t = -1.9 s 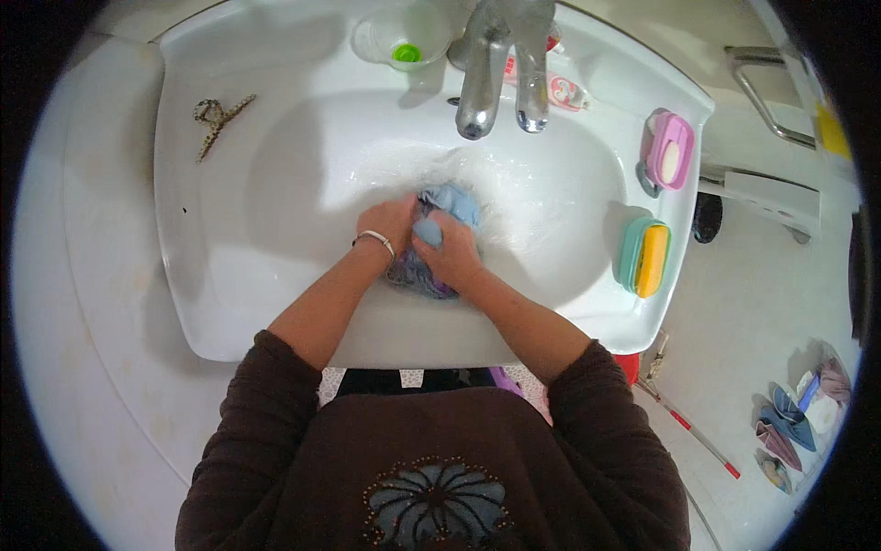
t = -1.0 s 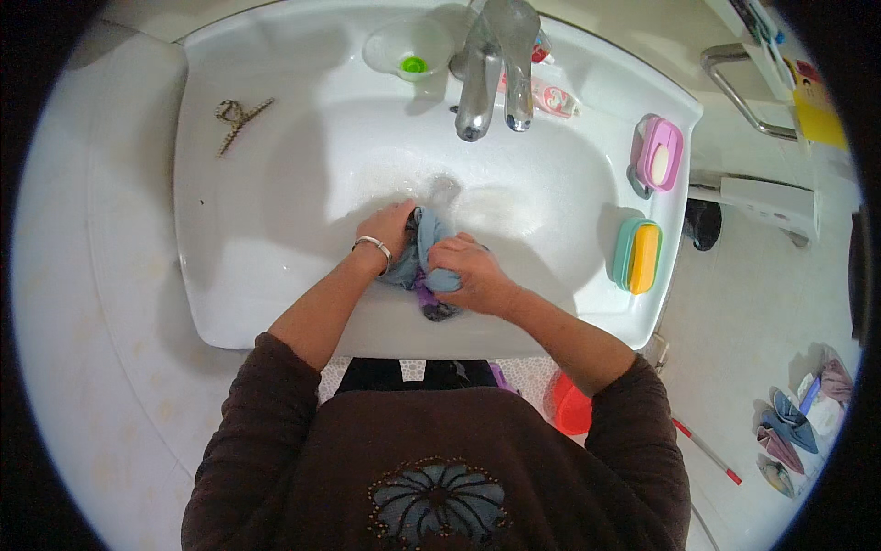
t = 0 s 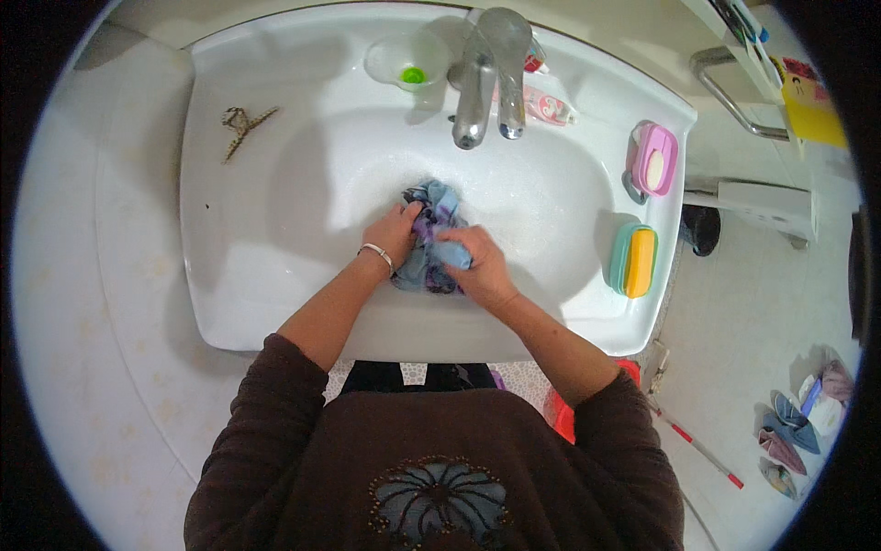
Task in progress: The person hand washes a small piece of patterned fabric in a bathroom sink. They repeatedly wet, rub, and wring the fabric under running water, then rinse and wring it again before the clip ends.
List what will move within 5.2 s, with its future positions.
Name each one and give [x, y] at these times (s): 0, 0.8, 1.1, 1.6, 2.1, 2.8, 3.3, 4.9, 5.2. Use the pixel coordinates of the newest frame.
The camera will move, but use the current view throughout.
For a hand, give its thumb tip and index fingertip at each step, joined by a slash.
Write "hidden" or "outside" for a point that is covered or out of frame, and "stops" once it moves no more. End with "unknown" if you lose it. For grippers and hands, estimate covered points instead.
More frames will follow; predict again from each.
blue and purple floral cloth: [432, 237] [445, 224] [421, 219] [437, 236] [373, 238] [403, 235] [442, 223] [448, 220] [441, 252]
left hand: [409, 234]/[416, 208] [408, 254]/[393, 214] [403, 180]/[418, 187] [392, 210]/[407, 222] [362, 188]/[391, 189] [399, 189]/[390, 192] [439, 255]/[415, 230] [431, 251]/[439, 235] [417, 252]/[412, 233]
right hand: [445, 261]/[442, 234] [483, 170]/[512, 161] [424, 234]/[443, 204] [449, 184]/[472, 166] [366, 254]/[373, 227] [409, 241]/[419, 208] [459, 194]/[486, 175] [454, 192]/[477, 180] [458, 274]/[456, 258]

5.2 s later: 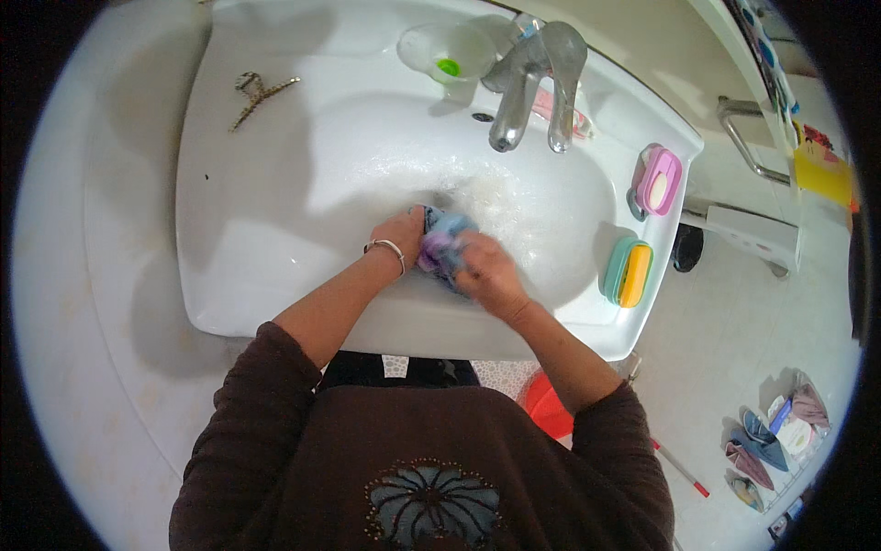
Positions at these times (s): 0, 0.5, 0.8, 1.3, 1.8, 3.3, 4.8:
blue and purple floral cloth: [443, 245] [446, 236] [468, 222] [434, 239] [457, 217] [443, 215] [444, 248]
left hand: [417, 243]/[413, 223] [420, 221]/[415, 211] [428, 257]/[446, 217] [417, 233]/[418, 222] [420, 251]/[431, 223] [421, 230]/[414, 203] [424, 233]/[419, 223]
right hand: [461, 270]/[460, 253] [430, 185]/[440, 184] [488, 176]/[504, 164] [432, 223]/[442, 218] [477, 178]/[488, 165] [423, 231]/[434, 231] [433, 208]/[444, 208]

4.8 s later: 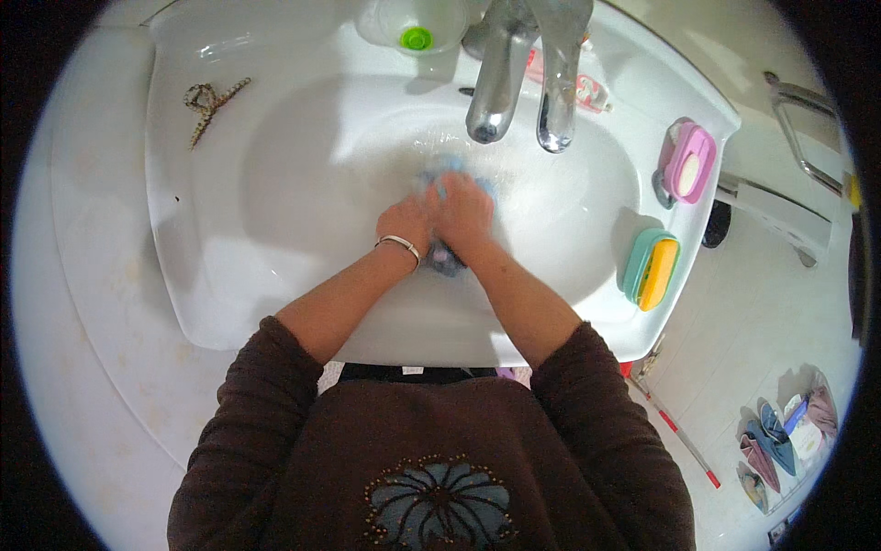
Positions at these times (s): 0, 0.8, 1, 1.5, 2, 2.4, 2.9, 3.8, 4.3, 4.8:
blue and purple floral cloth: [447, 234] [446, 233] [447, 216] [430, 204] [472, 224] [455, 185] [440, 198] [440, 197] [433, 226] [432, 209]
left hand: [425, 218]/[420, 207] [420, 232]/[434, 193] [427, 216]/[424, 196] [414, 217]/[418, 214] [445, 265]/[447, 176] [423, 188]/[417, 141] [428, 240]/[408, 201] [396, 241]/[397, 234] [403, 234]/[405, 203] [406, 241]/[401, 227]
right hand: [431, 192]/[443, 191] [456, 281]/[465, 271] [434, 229]/[446, 225] [491, 165]/[494, 166] [515, 203]/[480, 177] [484, 196]/[514, 167] [458, 201]/[466, 177] [461, 150]/[485, 131] [427, 271]/[432, 250] [436, 135]/[455, 137]

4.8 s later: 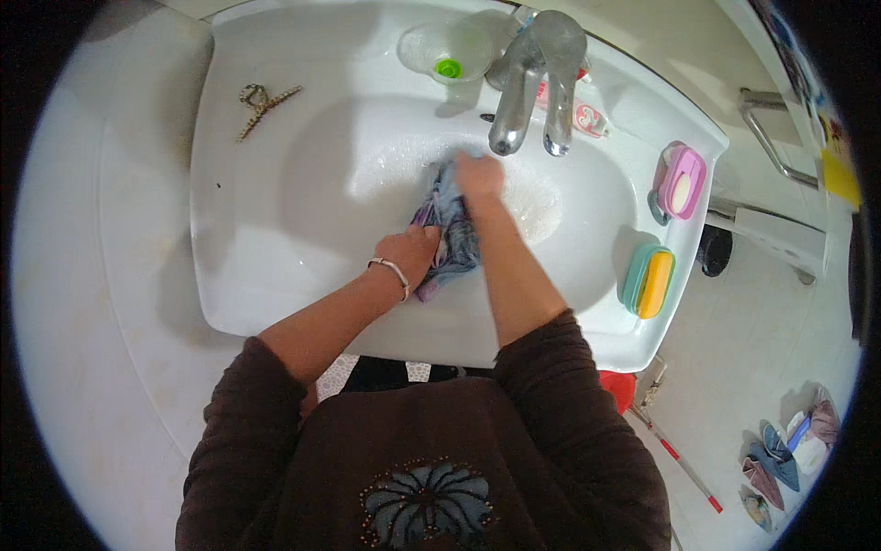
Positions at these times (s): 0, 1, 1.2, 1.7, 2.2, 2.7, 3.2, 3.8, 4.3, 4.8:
blue and purple floral cloth: [449, 226] [464, 239] [454, 227] [318, 222] [356, 211] [356, 207] [354, 211] [399, 255] [362, 253] [497, 308]
left hand: [423, 253]/[420, 240] [430, 241]/[423, 226] [436, 224]/[428, 218] [323, 271]/[308, 253] [364, 260]/[356, 249] [367, 262]/[358, 243] [375, 275]/[356, 250] [316, 231]/[330, 250] [277, 237]/[306, 213] [461, 220]/[465, 199]
right hand: [455, 159]/[471, 162] [435, 199]/[451, 197] [429, 180]/[450, 181] [380, 264]/[374, 228] [457, 221]/[462, 206] [457, 213]/[457, 208] [415, 266]/[418, 220] [490, 256]/[504, 236] [399, 284]/[400, 246] [553, 330]/[563, 273]

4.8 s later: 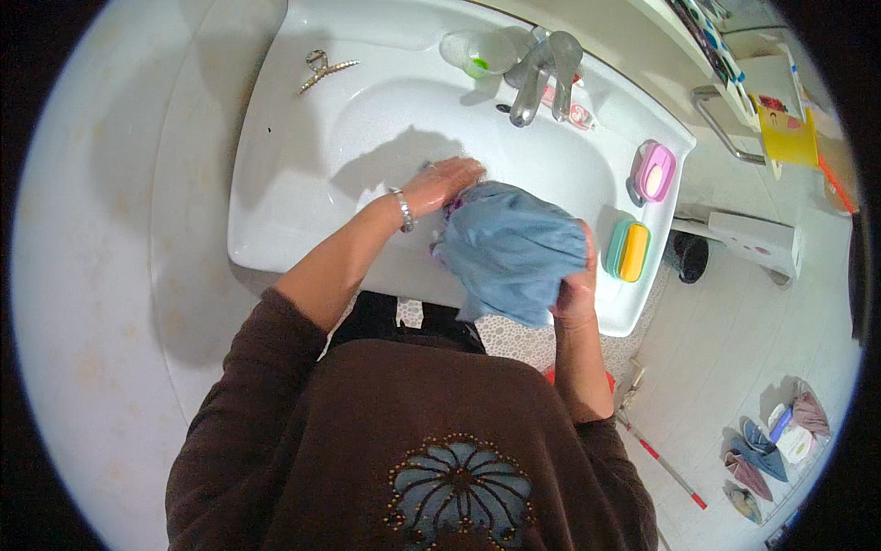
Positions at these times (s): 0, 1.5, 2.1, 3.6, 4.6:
blue and purple floral cloth: [507, 251] [500, 237] [477, 221] [484, 234] [515, 234]
left hand: [480, 179]/[480, 170] [476, 227]/[510, 250] [446, 192]/[473, 198] [484, 256]/[483, 246] [510, 232]/[533, 245]
right hand: [556, 260]/[562, 218] [534, 189]/[495, 177] [521, 186]/[494, 174] [488, 184]/[492, 180] [588, 195]/[533, 167]

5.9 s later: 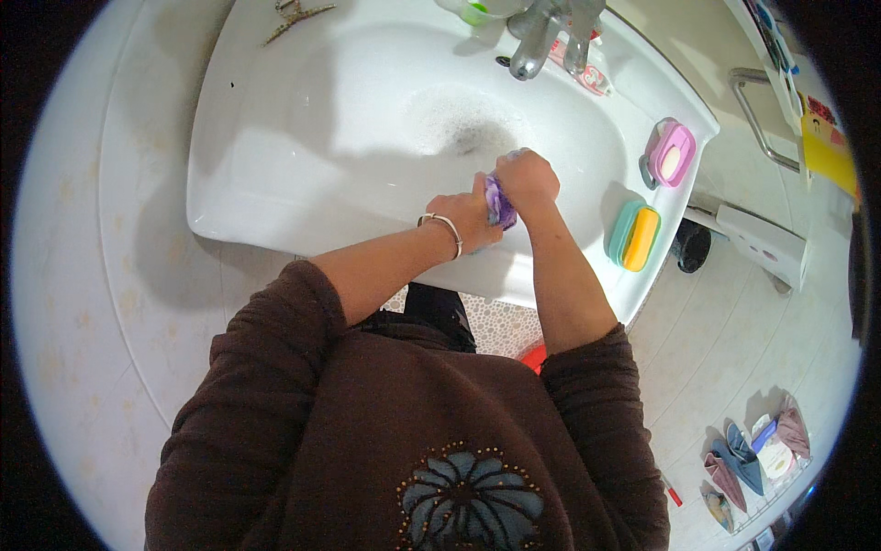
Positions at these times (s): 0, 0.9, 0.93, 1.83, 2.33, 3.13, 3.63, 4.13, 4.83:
blue and purple floral cloth: [498, 204] [485, 195] [490, 197] [384, 163] [316, 133] [341, 141] [350, 139] [356, 139] [357, 135]
left hand: [493, 231]/[481, 180] [446, 186]/[471, 222] [448, 187]/[474, 225] [376, 205]/[347, 156] [311, 182]/[274, 134] [321, 194]/[309, 132] [327, 189]/[320, 130] stops
right hand: [504, 162]/[514, 167] [563, 169]/[528, 142] [564, 170]/[524, 138] [401, 147]/[411, 121] [467, 168]/[477, 149] [461, 161]/[460, 151] [464, 155]/[461, 150] [461, 161]/[463, 156] [460, 174]/[466, 174]

